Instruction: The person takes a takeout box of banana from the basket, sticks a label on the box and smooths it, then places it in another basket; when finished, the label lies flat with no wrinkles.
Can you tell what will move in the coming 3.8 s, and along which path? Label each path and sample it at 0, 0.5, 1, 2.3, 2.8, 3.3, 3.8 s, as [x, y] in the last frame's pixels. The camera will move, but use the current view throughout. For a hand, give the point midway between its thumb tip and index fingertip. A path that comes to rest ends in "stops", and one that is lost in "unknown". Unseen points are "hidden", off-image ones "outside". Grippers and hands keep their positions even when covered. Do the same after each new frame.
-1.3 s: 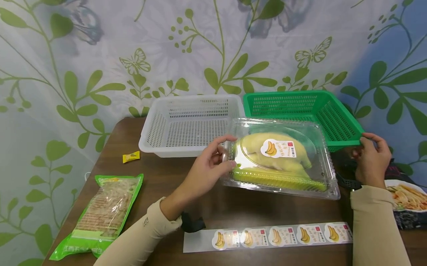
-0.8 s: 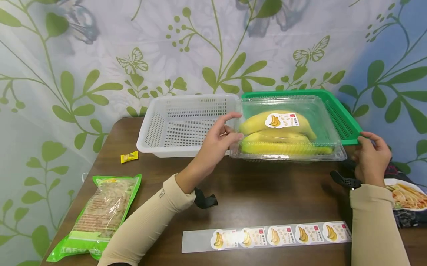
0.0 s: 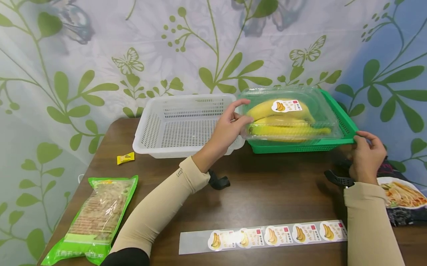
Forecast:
clear plastic box of bananas with label: [288, 116] [294, 113] [293, 119] [293, 122] stops
left hand: [255, 109] [269, 102] [273, 108] [279, 117] [277, 123] [279, 113] [267, 123]

